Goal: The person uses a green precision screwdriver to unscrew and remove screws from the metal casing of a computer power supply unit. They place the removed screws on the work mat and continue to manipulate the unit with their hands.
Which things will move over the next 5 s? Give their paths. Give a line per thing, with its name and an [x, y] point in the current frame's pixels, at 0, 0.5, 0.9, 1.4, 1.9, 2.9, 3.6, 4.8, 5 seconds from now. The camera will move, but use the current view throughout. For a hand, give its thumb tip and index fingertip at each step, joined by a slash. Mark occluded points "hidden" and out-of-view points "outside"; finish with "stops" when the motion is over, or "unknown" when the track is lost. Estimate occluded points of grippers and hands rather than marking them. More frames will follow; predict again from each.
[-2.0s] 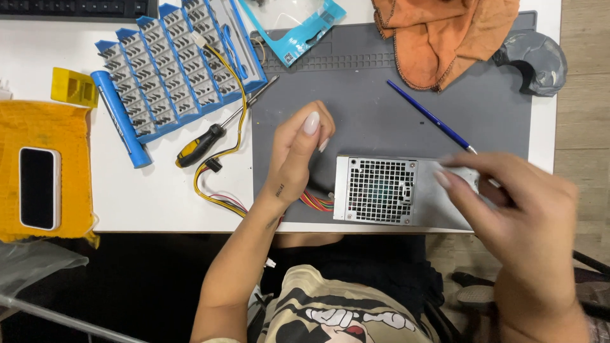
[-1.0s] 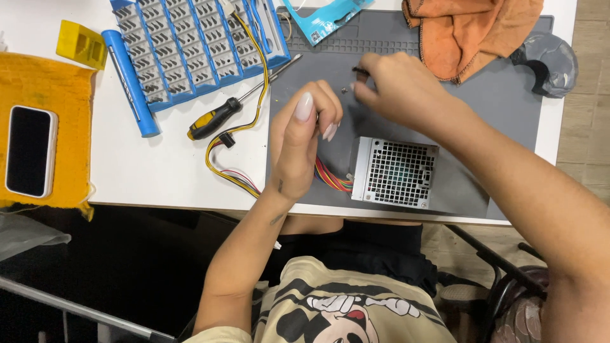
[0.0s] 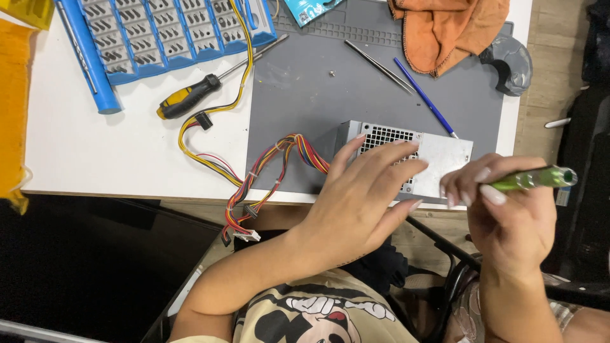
green precision screwdriver: [522, 180] [539, 186] [533, 199] [517, 195] [482, 213] [446, 237] [487, 222] [511, 235] [513, 230]
metal tweezers: [378, 66] [378, 66] [393, 77] [405, 108] [425, 161] [371, 104] [412, 82] [470, 129] [470, 123]
left hand: [414, 200]/[420, 166] [389, 192]/[386, 172] [381, 79]/[381, 57] [419, 126]/[411, 148] [428, 188]/[426, 121] [370, 187]/[385, 188] [387, 178]/[409, 175] [436, 206]/[428, 189] [429, 190]/[425, 178]
right hand: [482, 190]/[478, 181] [555, 184]/[506, 188] [551, 193]/[505, 202] [472, 189]/[488, 162] [435, 198]/[434, 194] [411, 221]/[403, 219] [455, 205]/[441, 205] [480, 209]/[454, 218] [483, 204]/[456, 216]

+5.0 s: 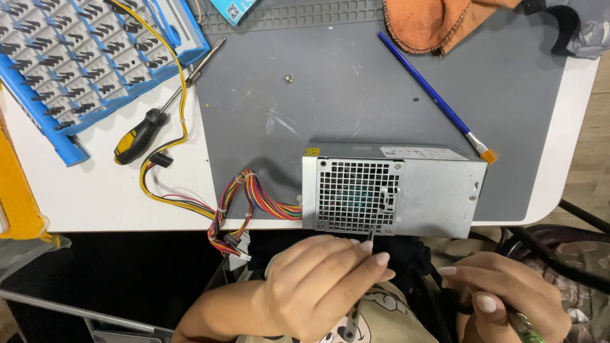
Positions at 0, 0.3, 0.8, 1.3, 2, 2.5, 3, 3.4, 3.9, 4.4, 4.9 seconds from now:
green precision screwdriver: [517, 321] [520, 322] [490, 302] [464, 284] [435, 303] [417, 254] [438, 248] [432, 250] [430, 241] [403, 246] [412, 241]
metal tweezers: [357, 305] [361, 278] [365, 272] [355, 273] [364, 270] [355, 275] stops
left hand: [390, 270]/[381, 258] [358, 247]/[377, 245] [378, 292]/[371, 241] [348, 283]/[360, 246] [356, 272]/[354, 248] [347, 286]/[343, 250] [343, 287]/[334, 249] [346, 286]/[337, 252] [346, 282]/[346, 253] [343, 283]/[338, 250] [339, 279]/[345, 251]
right hand: [477, 278]/[446, 277] [477, 277]/[442, 275] [521, 300]/[467, 278] [440, 265]/[443, 255] [412, 305]/[416, 277] [426, 259]/[448, 299] [451, 289]/[462, 275] [459, 295]/[463, 280] [479, 296]/[461, 288] [411, 241]/[409, 295] [462, 276]/[451, 281]

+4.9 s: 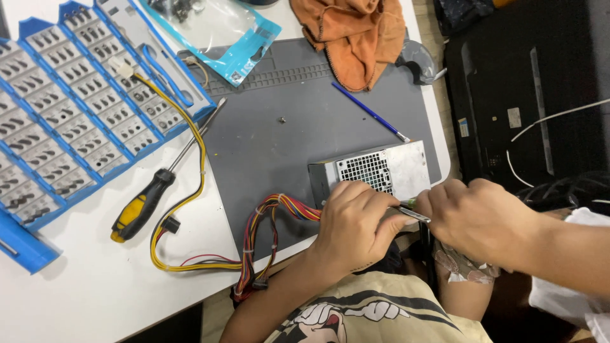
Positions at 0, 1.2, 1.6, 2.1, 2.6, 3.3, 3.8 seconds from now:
green precision screwdriver: [409, 204] [403, 202] [413, 203] [412, 203] [427, 199] [431, 207] [441, 189]
metal tweezers: [412, 213] [410, 214] [415, 218] [413, 218] [417, 224] [427, 219] [411, 209]
left hand: [409, 217]/[394, 207] [411, 219]/[396, 208] [413, 221]/[399, 209] [410, 219]/[396, 210] [415, 219]/[410, 211] [422, 212]/[421, 205] [409, 201]/[412, 201]
right hand: [449, 206]/[446, 213] [444, 206]/[443, 217] [444, 216]/[437, 213] [417, 199]/[444, 223] [433, 204]/[452, 225] [439, 219]/[427, 202] [445, 203]/[428, 188]

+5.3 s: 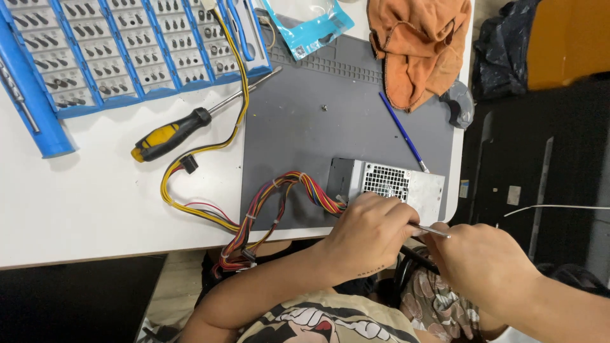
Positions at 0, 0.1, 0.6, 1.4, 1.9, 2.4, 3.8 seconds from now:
green precision screwdriver: hidden hidden [423, 230] [443, 226] [457, 222] [448, 220] [432, 203]
metal tweezers: [429, 230] [429, 230] [428, 233] [427, 229] [432, 233] [413, 211] [438, 221]
left hand: [419, 226]/[410, 224] [419, 226]/[409, 224] [411, 227]/[408, 225] [410, 216]/[407, 220] [432, 229]/[437, 219] [408, 213]/[418, 209] [437, 195]/[438, 198]
right hand: [434, 246]/[440, 243] [432, 245]/[443, 241] [455, 255]/[443, 255] [433, 251]/[449, 266] [466, 225]/[473, 255] [462, 225]/[456, 244] [440, 212]/[432, 211]

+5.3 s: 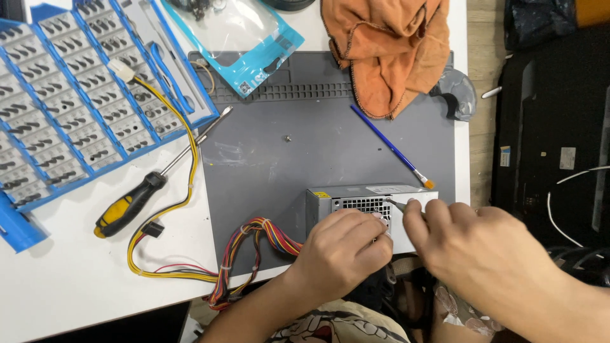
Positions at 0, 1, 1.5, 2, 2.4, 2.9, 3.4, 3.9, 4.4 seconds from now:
green precision screwdriver: [400, 207] [396, 205] [385, 203] [399, 211] [406, 209] [415, 218] [407, 220] [421, 226] [429, 230]
metal tweezers: hidden [379, 260] [383, 264] [389, 284] [386, 281] [383, 277] [380, 274] [381, 268] [376, 275]
left hand: [381, 230]/[383, 243] [345, 236]/[376, 247] [349, 245]/[377, 252] [355, 243]/[371, 260] [364, 227]/[363, 247] [368, 225]/[369, 242] [371, 226]/[368, 241] [385, 224]/[366, 239] [366, 228]/[366, 239]
right hand: [448, 227]/[429, 216] [404, 198]/[422, 216] [428, 217]/[416, 217] [438, 230]/[427, 230] [411, 205]/[437, 234] [430, 229]/[441, 229] [450, 231]/[441, 249] [422, 228]/[452, 246] [420, 225]/[437, 243]

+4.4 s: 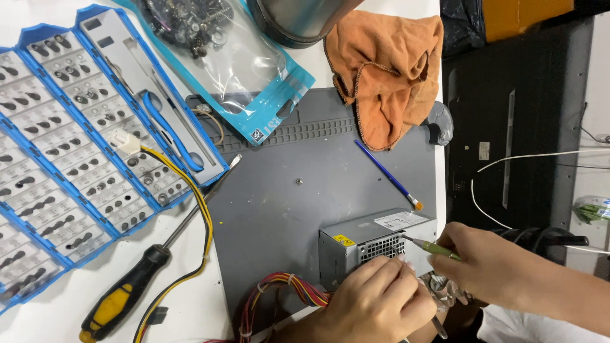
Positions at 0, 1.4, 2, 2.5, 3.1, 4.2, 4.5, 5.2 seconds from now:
green precision screwdriver: [437, 249] [423, 239] [411, 239] [411, 240] [425, 245] [415, 241] stops
metal tweezers: [437, 325] [436, 321] [438, 324] [436, 320] [435, 323] [435, 323] [433, 325] [419, 312]
left hand: [416, 277]/[414, 285] [412, 272]/[414, 286] [411, 275]/[412, 294] [413, 271]/[412, 287] [412, 273]/[413, 288] [413, 273]/[409, 285] [411, 276]/[411, 288] [398, 293]/[419, 295]
right hand: [429, 244]/[445, 259] [423, 241]/[433, 255] [436, 258]/[442, 258] [416, 241]/[447, 274] [423, 251]/[448, 260] [417, 239]/[459, 271] [411, 232]/[446, 269] [433, 256]/[433, 246]

